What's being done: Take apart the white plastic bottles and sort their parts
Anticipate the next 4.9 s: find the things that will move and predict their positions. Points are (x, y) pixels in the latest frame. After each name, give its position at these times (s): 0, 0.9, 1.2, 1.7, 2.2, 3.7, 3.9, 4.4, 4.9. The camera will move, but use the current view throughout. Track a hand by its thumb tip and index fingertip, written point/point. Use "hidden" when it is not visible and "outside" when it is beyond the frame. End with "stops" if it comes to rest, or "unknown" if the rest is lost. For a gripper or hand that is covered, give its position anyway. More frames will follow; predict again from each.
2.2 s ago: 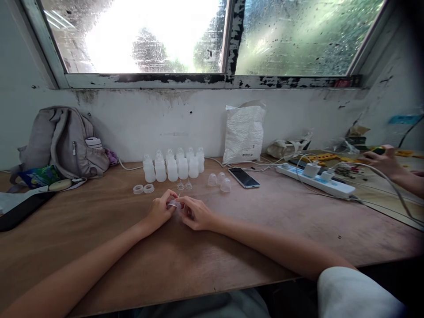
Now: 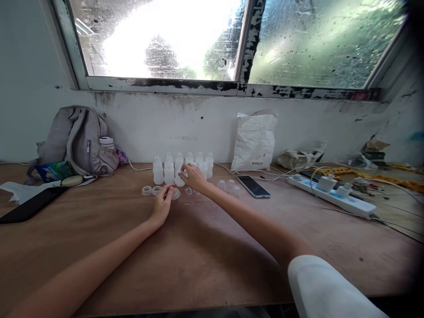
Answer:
white plastic bottle: (180, 177) (182, 203) (183, 205) (182, 205) (184, 204) (183, 205) (183, 207) (189, 209) (186, 222)
white screw collar: (174, 193) (173, 186) (183, 190) (183, 191) (182, 191) (182, 191) (183, 193) (191, 194) (195, 200)
clear silicone nipple: (174, 190) (175, 183) (184, 186) (184, 187) (181, 185) (183, 185) (184, 185) (192, 188) (198, 191)
left hand: (172, 188)/(176, 186) (169, 183)/(174, 182) (181, 185)/(183, 185) (184, 185)/(185, 188) (187, 192)/(185, 185) (189, 199)/(184, 184) (190, 200)/(185, 185) (197, 218)/(194, 207) (190, 224)/(195, 221)
right hand: (181, 174)/(182, 170) (178, 216)/(179, 203) (178, 215)/(178, 203) (178, 213)/(178, 203) (178, 213)/(176, 201) (181, 219)/(174, 203) (197, 209)/(182, 190) (192, 200)/(184, 189) (205, 203)/(189, 192)

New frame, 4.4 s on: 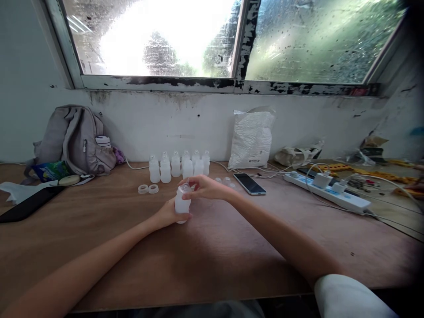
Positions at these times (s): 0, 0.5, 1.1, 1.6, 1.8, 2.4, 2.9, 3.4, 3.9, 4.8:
white plastic bottle: (182, 208) (178, 221) (180, 220) (181, 220) (180, 221) (179, 215) (180, 226) (180, 226) (182, 225) (180, 210)
white screw collar: (184, 193) (187, 198) (189, 198) (189, 198) (190, 199) (178, 194) (185, 202) (186, 199) (189, 200) (185, 194)
clear silicone nipple: (185, 186) (191, 189) (192, 191) (192, 191) (192, 192) (179, 185) (188, 194) (188, 190) (192, 194) (187, 190)
left hand: (190, 216)/(189, 205) (183, 222)/(188, 219) (187, 223)/(191, 219) (188, 224)/(191, 219) (187, 224)/(191, 219) (190, 218)/(190, 212) (186, 230)/(191, 222) (184, 224)/(191, 221) (191, 228)/(189, 222) (187, 211)/(183, 198)
right hand: (184, 199)/(178, 188) (197, 202)/(182, 190) (198, 194)/(190, 192) (195, 194)/(193, 194) (195, 193)/(191, 192) (175, 197)/(172, 185) (176, 208)/(168, 194) (174, 199)/(173, 195) (177, 200)/(181, 199) (175, 201)/(174, 195)

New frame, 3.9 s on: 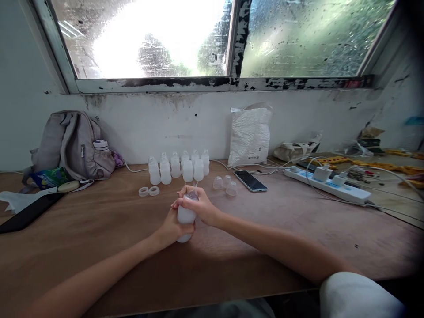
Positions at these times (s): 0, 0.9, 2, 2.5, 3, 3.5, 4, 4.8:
white plastic bottle: (185, 226) (182, 211) (191, 209) (190, 209) (191, 208) (191, 217) (196, 234) (197, 233)
white screw collar: (190, 201) (186, 195) (190, 194) (190, 193) (190, 194) (207, 209) (213, 230) (214, 231)
clear silicone nipple: (193, 194) (188, 191) (190, 189) (190, 187) (190, 188) (215, 206) (221, 230) (223, 231)
clear dome cap: (218, 184) (218, 184) (192, 176) (190, 185) (190, 187) (215, 206) (222, 230) (224, 232)
left hand: (194, 229)/(192, 223) (189, 211)/(184, 198) (198, 217)/(194, 202) (197, 217)/(195, 201) (197, 216)/(196, 200) (197, 224)/(195, 205) (198, 242)/(205, 220) (201, 244)/(206, 221)
right hand: (178, 201)/(182, 200) (176, 202)/(175, 196) (200, 178)/(194, 165) (195, 191)/(187, 181) (195, 192)/(188, 183) (216, 212)/(213, 199) (221, 240)/(209, 219) (217, 246)/(208, 225)

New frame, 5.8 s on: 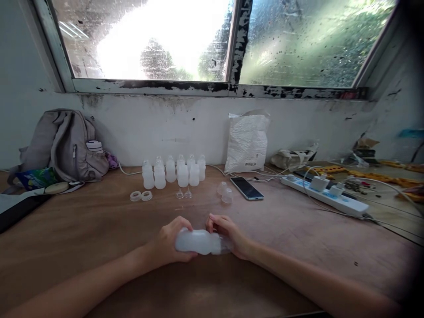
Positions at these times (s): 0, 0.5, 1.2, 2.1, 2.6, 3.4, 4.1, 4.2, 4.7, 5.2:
white plastic bottle: (192, 241) (192, 251) (194, 238) (190, 237) (187, 218) (169, 183) (169, 178) stops
white screw collar: (215, 244) (217, 249) (217, 238) (208, 232) (200, 202) (169, 169) stops
clear silicone nipple: (225, 245) (227, 249) (226, 238) (212, 209) (205, 196) (168, 163) stops
clear dome cap: (225, 245) (228, 249) (227, 238) (214, 230) (205, 196) (168, 162) stops
white screw collar: (146, 196) (146, 196) (146, 196) (146, 196) (146, 196) (146, 193) (152, 198) (152, 198) (148, 199) (159, 201)
left hand: (194, 253)/(192, 232) (196, 267)/(195, 241) (201, 247)/(194, 236) (196, 247)/(193, 231) (191, 229)/(189, 213) (151, 193)/(152, 192) (153, 202)/(157, 202) (153, 202)/(157, 201) (149, 201)/(150, 195) (157, 206)/(162, 200)
right hand: (210, 214)/(214, 231) (213, 218)/(211, 236) (216, 213)/(217, 225) (210, 216)/(215, 229) (203, 202)/(201, 193) (169, 171)/(168, 162) (169, 167)/(167, 159) (169, 167)/(167, 159) (187, 195)/(184, 189) (188, 208)/(184, 204)

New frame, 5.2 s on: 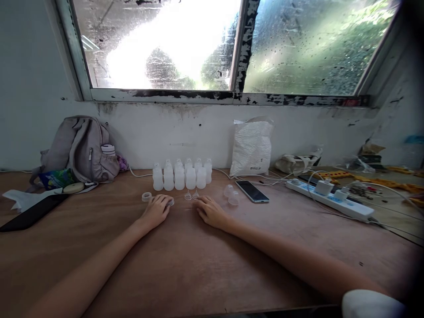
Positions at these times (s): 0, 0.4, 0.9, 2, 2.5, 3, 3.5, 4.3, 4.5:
white screw collar: (170, 202) (178, 210) (175, 202) (179, 210) (179, 207) (179, 207) (182, 208) stops
clear silicone nipple: (187, 196) (187, 198) (187, 198) (180, 208) stops
left hand: (169, 206)/(173, 200) (180, 213)/(182, 210) (178, 205)/(175, 200) (182, 217)/(179, 206) (183, 215)/(181, 200) (179, 206)/(178, 204) (179, 210)/(179, 205) stops
right hand: (198, 209)/(194, 205) (185, 206)/(184, 199) (187, 207)/(181, 202) (185, 214)/(177, 210) (185, 214)/(177, 202) (184, 215)/(179, 200) (186, 211)/(180, 201) (186, 211)/(184, 207) (185, 210)/(184, 207)

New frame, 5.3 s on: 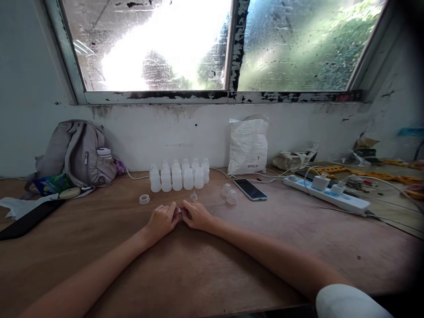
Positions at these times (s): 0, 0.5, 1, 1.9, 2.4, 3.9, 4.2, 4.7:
clear silicone nipple: (180, 210) (180, 210) (180, 211) (181, 209) (179, 208) (179, 205) (179, 202) (181, 202)
left hand: (178, 213)/(176, 213) (176, 214)/(179, 207) (177, 215)/(179, 210) (178, 214)/(180, 209) (176, 212)/(178, 206) (175, 212)/(176, 208) (179, 210)/(178, 205) (178, 206)/(179, 201)
right hand: (183, 213)/(182, 211) (183, 211)/(182, 208) (184, 213)/(183, 211) (185, 215)/(180, 206) (183, 211)/(179, 203) (182, 214)/(180, 207) (182, 208)/(181, 203) (180, 212)/(180, 201)

